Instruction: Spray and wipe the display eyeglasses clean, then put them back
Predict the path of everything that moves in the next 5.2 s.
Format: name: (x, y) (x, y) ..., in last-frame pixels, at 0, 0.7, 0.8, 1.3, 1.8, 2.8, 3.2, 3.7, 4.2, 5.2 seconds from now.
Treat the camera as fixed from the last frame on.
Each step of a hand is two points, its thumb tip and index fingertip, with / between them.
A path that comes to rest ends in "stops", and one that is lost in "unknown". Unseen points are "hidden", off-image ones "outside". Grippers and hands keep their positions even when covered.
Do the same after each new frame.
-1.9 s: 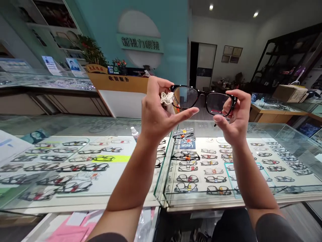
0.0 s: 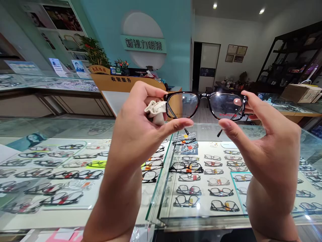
black thick-framed eyeglasses: (204, 104) (208, 104) (208, 105) (210, 104) (220, 105) (211, 105) (212, 104) (213, 103) (211, 101) (209, 101)
off-white cleaning cloth: (156, 111) (155, 115) (155, 115) (157, 115) (171, 119) (164, 112) stops
left hand: (195, 124)/(166, 100) (209, 127)/(163, 101) (208, 129)/(160, 100) (213, 125)/(164, 102) (220, 133)/(183, 101) (207, 123)/(173, 105) (214, 128)/(173, 102) (217, 128)/(170, 103) (216, 130)/(172, 103) (213, 126)/(171, 101)
right hand: (217, 122)/(235, 92) (215, 121)/(225, 101) (214, 122)/(225, 102) (217, 117)/(227, 97) (224, 111)/(242, 80) (219, 113)/(229, 99) (219, 115)/(231, 93) (218, 114)/(228, 94) (216, 113)/(227, 95) (212, 115)/(225, 93)

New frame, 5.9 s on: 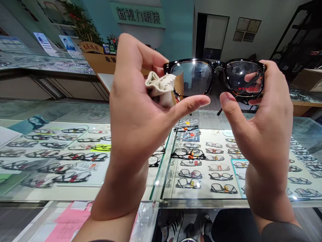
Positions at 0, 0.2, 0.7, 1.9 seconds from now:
left hand: (226, 121)/(174, 74) (221, 118)/(173, 73) (221, 121)/(172, 68) (218, 108)/(174, 76)
right hand: (228, 94)/(239, 61) (228, 94)/(241, 60) (226, 97)/(244, 59) (221, 97)/(243, 65)

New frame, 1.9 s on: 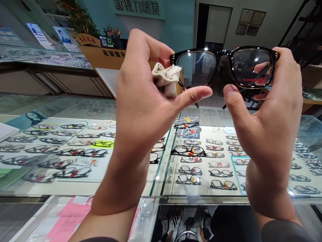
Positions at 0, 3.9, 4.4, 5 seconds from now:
black thick-framed eyeglasses: (224, 65) (236, 71) (225, 69) (234, 58)
off-white cleaning cloth: (167, 78) (189, 89) (182, 83) (181, 85)
left hand: (223, 103)/(175, 68) (218, 131)/(199, 74) (206, 104)/(194, 64) (223, 100)/(200, 33)

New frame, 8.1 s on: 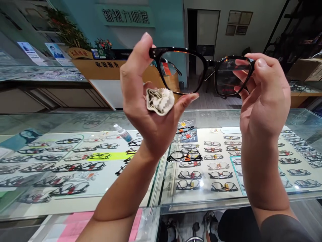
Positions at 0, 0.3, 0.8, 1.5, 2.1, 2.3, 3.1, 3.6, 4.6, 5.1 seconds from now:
black thick-framed eyeglasses: hidden hidden hidden hidden hidden hidden hidden (189, 124) (184, 146) (185, 150)
off-white cleaning cloth: (160, 101) (160, 99) (160, 97) (160, 94) (157, 93) (175, 110) (181, 117) (151, 124) (173, 125) (182, 126)
clear thin-framed eyeglasses: (188, 136) (188, 136) (188, 136) (188, 136) (188, 136) (188, 136) (188, 136) (188, 136) (186, 133) (195, 125)
left hand: (204, 109)/(159, 35) (198, 109)/(150, 39) unknown
right hand: (255, 62)/(248, 58) (258, 64)/(249, 57) (259, 61)/(249, 59) (275, 50)/(245, 50) (238, 78)/(221, 55) (204, 99)/(201, 64) (209, 99)/(199, 95) (198, 117)/(197, 117) (187, 141)/(188, 143) (197, 121)/(210, 132)

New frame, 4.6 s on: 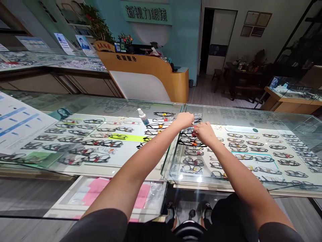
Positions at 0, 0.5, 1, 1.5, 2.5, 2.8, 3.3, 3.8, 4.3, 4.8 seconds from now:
off-white cleaning cloth: (184, 115) (192, 116) (192, 119) (193, 120) (197, 123) (195, 121) (187, 113) (192, 117) (187, 113) (173, 118)
clear thin-framed eyeglasses: (193, 125) (203, 116) (203, 114) (205, 112) (208, 115) (207, 113) (193, 105) (202, 111) (205, 112) (207, 110)
left hand: (191, 126)/(192, 124) (202, 117)/(196, 120) (202, 119)/(199, 121) (204, 121)/(202, 119) (206, 125)/(204, 122) (205, 123)/(202, 120) (198, 112)/(194, 111) (204, 120)/(201, 117) (197, 113)/(195, 114) (175, 118)/(172, 116)
right hand: (193, 132)/(195, 134) (206, 113)/(216, 125) (202, 118)/(205, 123) (205, 116)/(207, 121) (211, 115)/(223, 109) (217, 118)/(221, 107) (216, 121)/(215, 112) (197, 126)/(198, 117) (199, 124)/(199, 115) (200, 124)/(200, 115)

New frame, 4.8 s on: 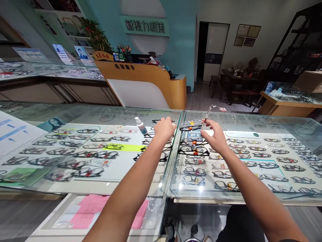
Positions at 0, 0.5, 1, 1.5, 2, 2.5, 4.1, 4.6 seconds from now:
small spray bottle: (141, 126) (141, 116) (141, 106) (188, 119) (191, 121) (186, 124) (150, 110) hidden
left hand: (175, 125)/(171, 122) (146, 125)/(139, 114) (148, 108)/(139, 100) (184, 107)/(186, 109) (189, 112)/(193, 108) (179, 102)/(187, 123) (155, 113)/(153, 110) unknown

